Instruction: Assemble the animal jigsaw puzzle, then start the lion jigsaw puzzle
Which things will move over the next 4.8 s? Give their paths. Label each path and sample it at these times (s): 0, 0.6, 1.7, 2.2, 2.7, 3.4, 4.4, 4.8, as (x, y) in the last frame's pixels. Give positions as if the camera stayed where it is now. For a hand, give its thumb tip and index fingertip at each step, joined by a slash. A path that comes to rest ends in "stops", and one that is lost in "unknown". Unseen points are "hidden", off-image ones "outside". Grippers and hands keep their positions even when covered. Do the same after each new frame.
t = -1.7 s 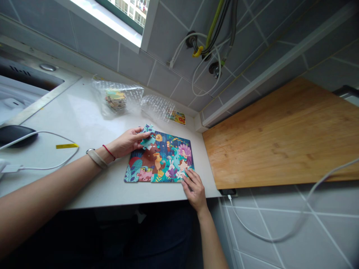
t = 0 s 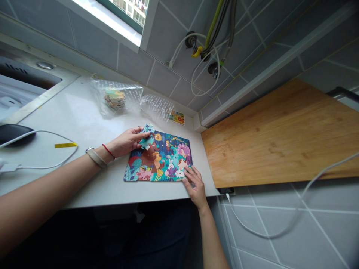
leaf-patterned puzzle piece: (148, 131) (149, 131) (168, 146) (144, 178) (147, 178) (145, 174) stops
left hand: (152, 135)/(150, 133) (153, 135)/(151, 133) (158, 148)/(157, 147) (147, 125)/(145, 131) stops
right hand: (184, 179)/(182, 171) (186, 179)/(183, 175) (171, 151)/(171, 142) (146, 167)/(134, 168) (146, 186)/(147, 171) (144, 182)/(140, 170) (147, 180)/(146, 167) (145, 180)/(145, 170)

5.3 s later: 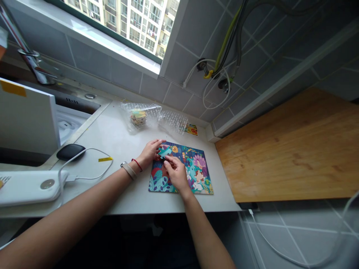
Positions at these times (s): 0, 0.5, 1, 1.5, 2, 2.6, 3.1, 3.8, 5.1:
teal animal puzzle piece: (165, 152) (198, 176) (203, 177) (205, 177) (204, 178) (204, 178) (204, 183) (205, 179) (205, 177)
left hand: (165, 140)/(166, 141) (171, 149)/(171, 146) stops
right hand: (164, 161)/(162, 155) (198, 180)/(198, 178) (205, 180)/(203, 177) (203, 181)/(202, 175) (196, 180)/(203, 173) (196, 180)/(201, 172) (200, 187)/(196, 172) (205, 181)/(199, 168) (200, 175)/(202, 175)

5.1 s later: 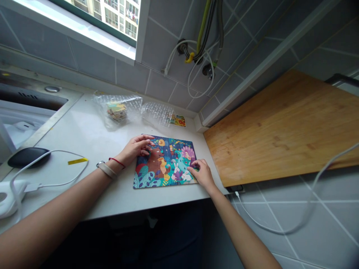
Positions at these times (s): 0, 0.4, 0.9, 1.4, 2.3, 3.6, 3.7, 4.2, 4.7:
clear bubble wrap bag: (119, 110) (119, 110) (119, 110) (119, 110) (119, 110) (116, 103) (115, 103) (119, 107) (121, 106)
stack of lion puzzle pieces: (117, 112) (117, 112) (117, 112) (117, 112) (117, 112) (113, 106) (112, 106) (112, 108) (110, 106)
left hand: (153, 142)/(153, 139) (150, 138)/(150, 138) (160, 155)/(160, 153) (154, 170)/(156, 166) (147, 158)/(150, 158) (110, 122)/(98, 105) stops
right hand: (188, 166)/(191, 166) (185, 173)/(184, 161) (185, 173)/(184, 160) (185, 173)/(185, 161) (186, 173)/(186, 164) (114, 100)/(117, 101) (113, 102)/(115, 101) (108, 105)/(108, 101) (108, 112)/(106, 106)

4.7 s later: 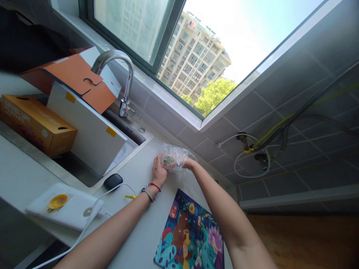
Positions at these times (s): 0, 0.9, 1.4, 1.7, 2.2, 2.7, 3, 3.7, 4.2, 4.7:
stack of lion puzzle pieces: (171, 161) (208, 206) (201, 237) (200, 236) (200, 238) (202, 240) (199, 234) (194, 232) (194, 230) (199, 236)
left hand: (161, 168)/(163, 153) (168, 164)/(164, 150) (186, 187)/(191, 178) (181, 179)/(182, 166) (190, 192)/(193, 187) (192, 262)/(211, 229) (191, 248)/(208, 220) (189, 244)/(205, 216) (188, 239)/(205, 214) (189, 239)/(205, 213)
right hand: (167, 164)/(168, 158) (206, 211)/(204, 196) (200, 240)/(198, 226) (202, 237)/(202, 220) (222, 258)/(215, 252) (218, 265)/(212, 261) (213, 259)/(215, 247) (189, 246)/(203, 211) (191, 243)/(200, 207) (197, 248)/(202, 212)

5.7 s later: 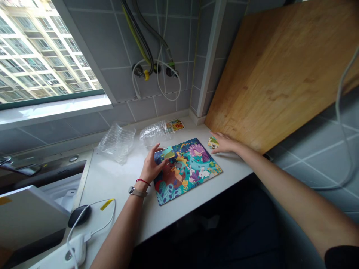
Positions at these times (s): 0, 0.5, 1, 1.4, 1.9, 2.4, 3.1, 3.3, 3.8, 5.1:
green and teal puzzle piece: (168, 154) (169, 154) (171, 154) (179, 173) (178, 174) (179, 174) (179, 173) (179, 173) (178, 172) (178, 175)
yellow and teal puzzle piece: (181, 158) (182, 159) (185, 159) (180, 157) (175, 162) stops
green grass puzzle piece: hidden (216, 140) (216, 140) (216, 140) (216, 140) (216, 140) (216, 140) (216, 140) (216, 141) (188, 166)
left hand: (167, 159)/(160, 144) (167, 159)/(162, 146) (171, 160)/(166, 149) (178, 182)/(175, 166) (176, 181)/(176, 168) (177, 182)/(175, 166) (161, 166)/(163, 162) (161, 166)/(164, 163) (181, 183)/(185, 173) (178, 180)/(177, 175)
right hand: (212, 151)/(210, 131) (181, 168)/(182, 157) (187, 166)/(185, 156) (185, 162)/(182, 154) (179, 166)/(175, 163) (178, 165)/(175, 163) (185, 151)/(182, 153) (189, 154)/(184, 155) (218, 147)/(216, 138) (192, 170)/(187, 161)

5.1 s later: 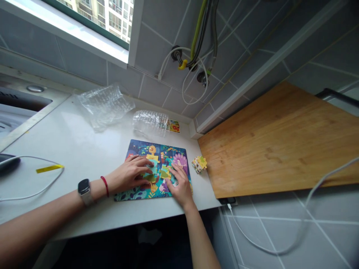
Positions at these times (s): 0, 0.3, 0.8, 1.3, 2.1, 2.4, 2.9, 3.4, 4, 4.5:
yellow-green puzzle piece: (202, 161) (202, 161) (202, 161) (202, 161) (201, 162) (202, 162) (172, 178) (171, 176) stops
left hand: (150, 182)/(151, 175) (150, 183)/(152, 175) (149, 182)/(155, 164) (149, 187)/(155, 178) (150, 179)/(152, 177) stops
right hand: (167, 178)/(168, 167) (166, 178)/(167, 170) (163, 183)/(161, 177) (164, 182)/(160, 175) (201, 165)/(203, 160) (201, 166)/(202, 161) (175, 185)/(171, 178) (174, 184)/(170, 177) (171, 183)/(165, 175) (172, 184)/(164, 174)

